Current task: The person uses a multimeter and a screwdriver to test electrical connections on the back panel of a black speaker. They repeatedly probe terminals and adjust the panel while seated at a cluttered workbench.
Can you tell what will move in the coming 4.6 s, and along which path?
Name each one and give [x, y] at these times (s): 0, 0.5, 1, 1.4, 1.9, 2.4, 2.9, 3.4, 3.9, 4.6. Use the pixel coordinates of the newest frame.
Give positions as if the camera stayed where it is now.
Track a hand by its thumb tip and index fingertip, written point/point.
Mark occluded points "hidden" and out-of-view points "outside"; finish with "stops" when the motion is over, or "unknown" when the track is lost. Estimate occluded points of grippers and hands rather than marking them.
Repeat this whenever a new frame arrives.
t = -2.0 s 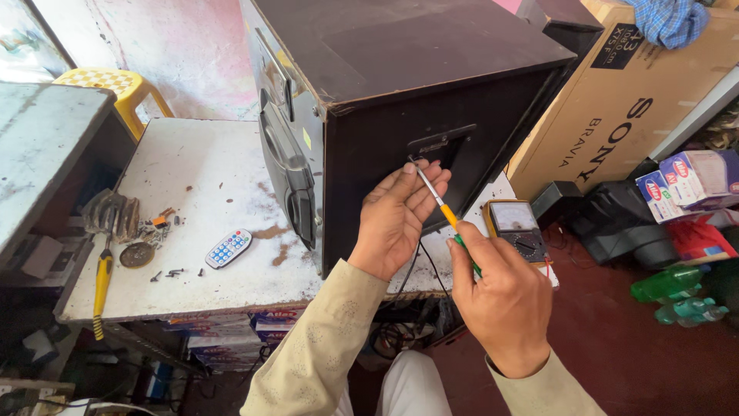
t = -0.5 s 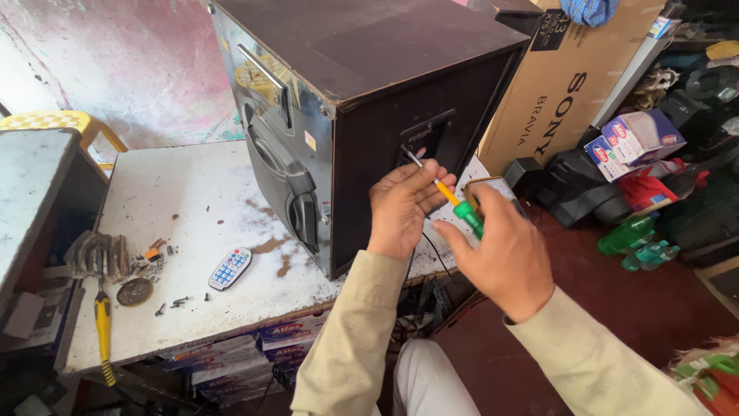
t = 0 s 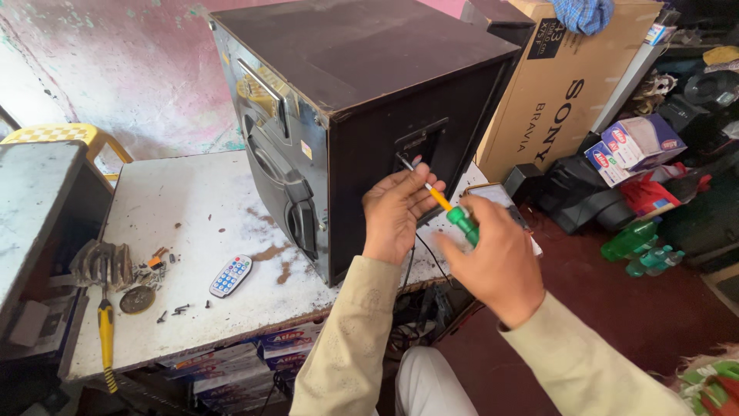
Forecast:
left hand: [420, 167]/[424, 170] [420, 166]/[422, 166] [417, 164]/[419, 166] [415, 167]/[419, 163] [415, 167]/[417, 165] [414, 163]/[418, 164] [412, 165]/[415, 162] [412, 161]/[417, 163] [413, 162]/[417, 164] [385, 110]/[360, 72]
right hand: [449, 215]/[459, 212] [457, 213]/[459, 216] [448, 224]/[462, 211] [445, 219]/[462, 206] [455, 214]/[452, 220] [447, 224]/[459, 211] [455, 210]/[460, 208] [447, 215]/[447, 219] [454, 212]/[446, 225] [445, 218]/[445, 193]

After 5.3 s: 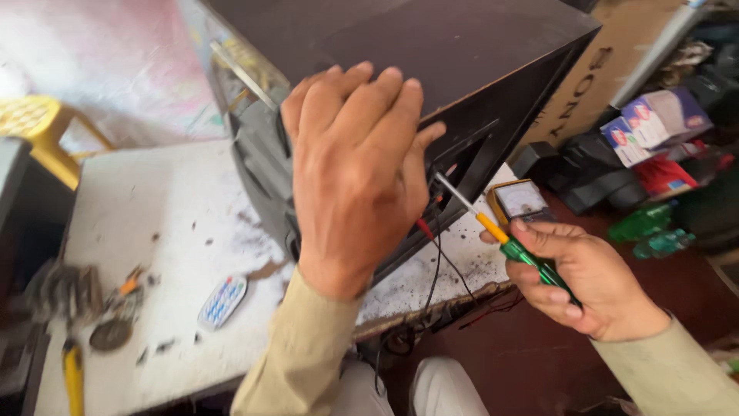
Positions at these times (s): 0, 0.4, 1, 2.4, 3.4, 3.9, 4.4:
green and yellow screwdriver: [497, 232] [527, 225] hidden [545, 359] [492, 253] [492, 250] [495, 244]
small dark screw: hidden hidden hidden [503, 325] [456, 209] stops
right hand: [525, 220]/[502, 243] [523, 233]/[492, 252] [559, 277]/[533, 285] [565, 377]/[549, 352] [506, 267]/[505, 248] [510, 264]/[504, 257] [518, 251]/[505, 268]

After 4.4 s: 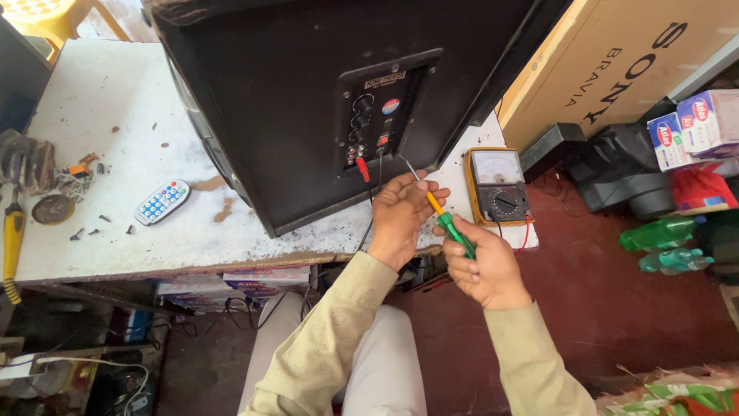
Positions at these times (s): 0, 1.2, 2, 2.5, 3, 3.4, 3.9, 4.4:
right hand: [459, 218]/[440, 232] [440, 220]/[433, 231] [445, 220]/[433, 232] [460, 207]/[445, 223] [446, 211]/[437, 232] [444, 212]/[451, 212] [444, 208]/[433, 222] [439, 217]/[424, 236]

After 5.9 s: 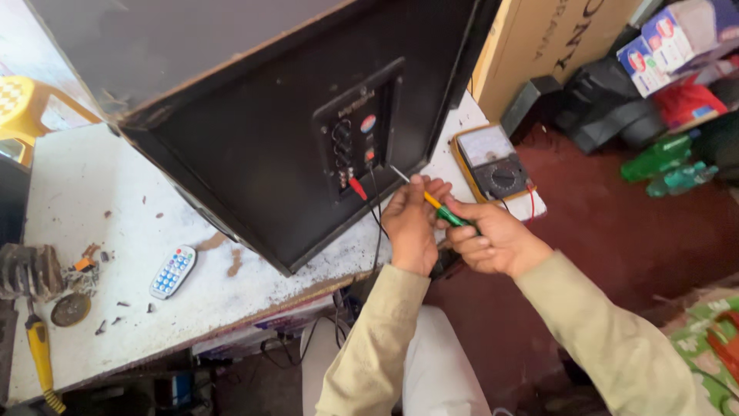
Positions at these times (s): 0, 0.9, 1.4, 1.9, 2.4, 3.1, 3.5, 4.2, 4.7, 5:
left hand: [415, 181]/[424, 184] [411, 176]/[417, 179] [409, 174]/[416, 178] [407, 173]/[414, 179] [408, 176]/[415, 180] [421, 44]/[381, 38] outside/[351, 35] [355, 4]/[358, 49] [340, 18]/[357, 49] [360, 12]/[359, 55]
right hand: [446, 199]/[439, 223] [439, 207]/[443, 218] [447, 201]/[442, 221] [442, 196]/[438, 225] [447, 197]/[441, 221] [439, 213]/[455, 198] [443, 197]/[440, 218] [441, 203]/[440, 222] [437, 210]/[449, 211] [446, 198]/[435, 220]

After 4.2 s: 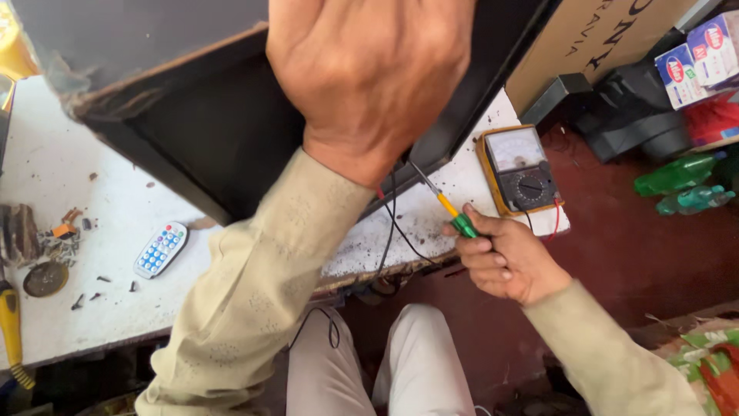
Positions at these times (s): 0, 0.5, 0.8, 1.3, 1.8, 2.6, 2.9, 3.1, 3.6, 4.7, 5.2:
green and yellow screwdriver: [448, 206] [452, 204] [447, 208] [498, 234] [485, 255] [409, 328] [428, 325] [437, 319] [441, 320] [424, 256] [413, 242]
small dark screw: hidden hidden hidden hidden hidden [372, 270] [387, 264] [397, 261] [399, 259] [375, 202] [374, 194]
left hand: outside/[411, 28] outside/[411, 28] outside/[413, 37] [235, 291]/[228, 275] [105, 266]/[91, 271] [339, 271]/[354, 273] [370, 257]/[386, 261] [383, 256]/[401, 262] [388, 252]/[405, 260] [367, 213]/[371, 203] [375, 198]/[385, 194]
right hand: [462, 210]/[457, 230] [457, 218]/[469, 220] [469, 205]/[452, 227] [516, 233]/[492, 257] [503, 259]/[478, 271] [413, 351]/[412, 335] [431, 347]/[433, 328] [442, 341]/[445, 322] [445, 342]/[452, 321] [425, 273]/[427, 254] [416, 259]/[421, 243]

